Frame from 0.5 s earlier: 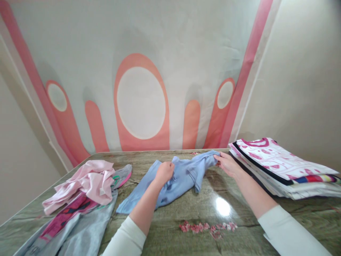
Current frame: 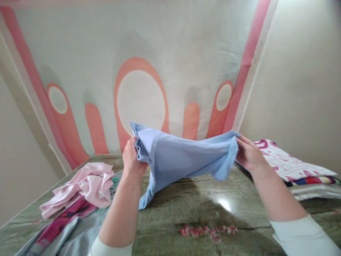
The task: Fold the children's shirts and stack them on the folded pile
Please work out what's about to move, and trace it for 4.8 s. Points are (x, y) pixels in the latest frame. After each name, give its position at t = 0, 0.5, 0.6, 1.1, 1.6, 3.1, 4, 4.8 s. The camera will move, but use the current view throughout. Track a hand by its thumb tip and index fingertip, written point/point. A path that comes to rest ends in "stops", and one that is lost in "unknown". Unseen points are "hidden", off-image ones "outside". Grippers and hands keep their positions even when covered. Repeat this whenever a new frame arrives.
light blue T-shirt: (178, 158) (189, 187) (188, 192) (190, 192) (192, 195) (187, 193) (194, 195) (188, 196)
right hand: (234, 140)/(231, 136) (227, 151)/(225, 150) (223, 153)/(219, 153) (218, 162)/(218, 157) (204, 169)/(205, 163) (199, 175)/(200, 167) (223, 163)/(225, 160) (207, 165)/(206, 164)

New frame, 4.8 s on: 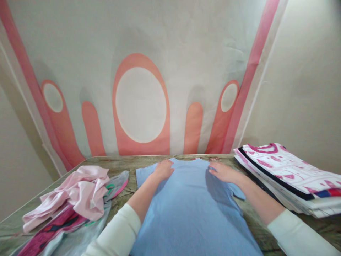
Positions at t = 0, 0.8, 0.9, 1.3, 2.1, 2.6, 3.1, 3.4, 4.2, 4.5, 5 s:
light blue T-shirt: (191, 206) (192, 203) (193, 203) (193, 203) (193, 203) (191, 201) (190, 200) (191, 200) (190, 200) (191, 200) (193, 199)
left hand: (173, 170)/(173, 164) (166, 158)/(167, 157) (166, 158)/(167, 157) (167, 158)/(167, 157) (166, 159)/(167, 157) (168, 160)/(167, 160) (164, 158)/(165, 158) (163, 157)/(164, 156) (171, 162)/(171, 160) (182, 168)/(176, 160) (178, 166)/(175, 159)
right hand: (211, 171)/(210, 169) (210, 160)/(209, 161) (210, 161)/(208, 160) (210, 163)/(207, 161) (211, 161)/(209, 159) (206, 159)/(206, 161) (201, 157)/(201, 158) (201, 158)/(201, 157) (190, 177)/(191, 168) (194, 174)/(197, 165) (204, 166)/(204, 160)

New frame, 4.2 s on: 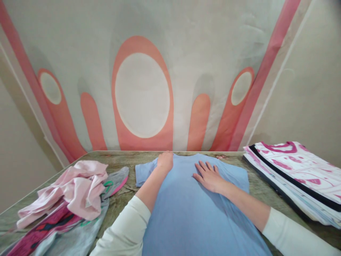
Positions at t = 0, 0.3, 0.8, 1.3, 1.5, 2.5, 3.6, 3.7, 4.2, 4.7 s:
left hand: (173, 158)/(174, 156) (185, 165)/(179, 156) (181, 163)/(178, 155) (185, 171)/(180, 161) (181, 174)/(178, 162) (172, 250)/(184, 238) (171, 239)/(179, 214) (170, 243)/(178, 214) unknown
right hand: (194, 176)/(195, 165) (198, 172)/(201, 162) (210, 164)/(209, 157) (211, 164)/(211, 157) (214, 162)/(213, 156) (224, 220)/(214, 201) outside outside (225, 234)/(214, 202) (229, 213)/(228, 191)

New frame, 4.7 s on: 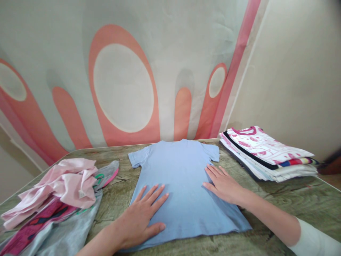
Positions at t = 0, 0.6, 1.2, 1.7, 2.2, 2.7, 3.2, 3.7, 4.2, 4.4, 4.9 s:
right hand: (205, 185)/(205, 169) (213, 161)/(210, 158) (208, 152)/(206, 149) (208, 150)/(205, 146) (200, 154)/(201, 146) (200, 155)/(201, 147) (201, 156)/(201, 148) (206, 151)/(206, 146) (208, 151)/(209, 148) (206, 149)/(205, 145) (150, 235)/(139, 224)

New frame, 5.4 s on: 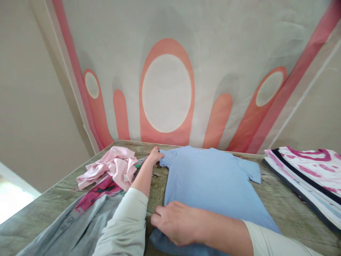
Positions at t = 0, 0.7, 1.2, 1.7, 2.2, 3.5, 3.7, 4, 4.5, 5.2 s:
light blue T-shirt: (207, 191) (215, 188) (220, 189) (221, 189) (219, 190) (217, 191) (216, 191) (217, 191) (218, 193) (219, 194)
left hand: (164, 156)/(159, 148) (182, 142)/(175, 137) (203, 153)/(199, 145) (179, 149)/(182, 147) (182, 150)/(184, 148) (192, 156)/(191, 151) (192, 156)/(189, 150) (190, 155)/(188, 149) (188, 154)/(187, 149) (193, 158)/(192, 152)
right hand: (166, 234)/(160, 226) (188, 227)/(187, 226) (190, 234)/(198, 233) outside (201, 164)/(197, 160) (205, 152)/(205, 148) (207, 152)/(206, 146) (205, 154)/(208, 148) (208, 160)/(209, 151) (207, 168)/(203, 168)

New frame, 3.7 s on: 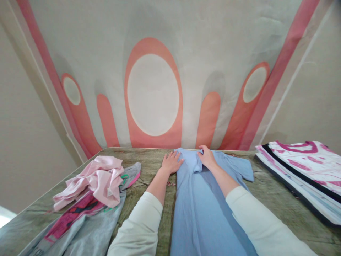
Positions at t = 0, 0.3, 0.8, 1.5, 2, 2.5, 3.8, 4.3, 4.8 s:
light blue T-shirt: (211, 194) (212, 195) (213, 197) (213, 198) (217, 195) (218, 200) (217, 198) (219, 202) (220, 202)
right hand: (199, 153)/(198, 148) (197, 156)/(200, 149) (200, 163)/(201, 153) (199, 171)/(195, 172) (197, 201)/(187, 201) outside (206, 213)/(200, 216) (198, 205)/(199, 206) (204, 207)/(199, 210)

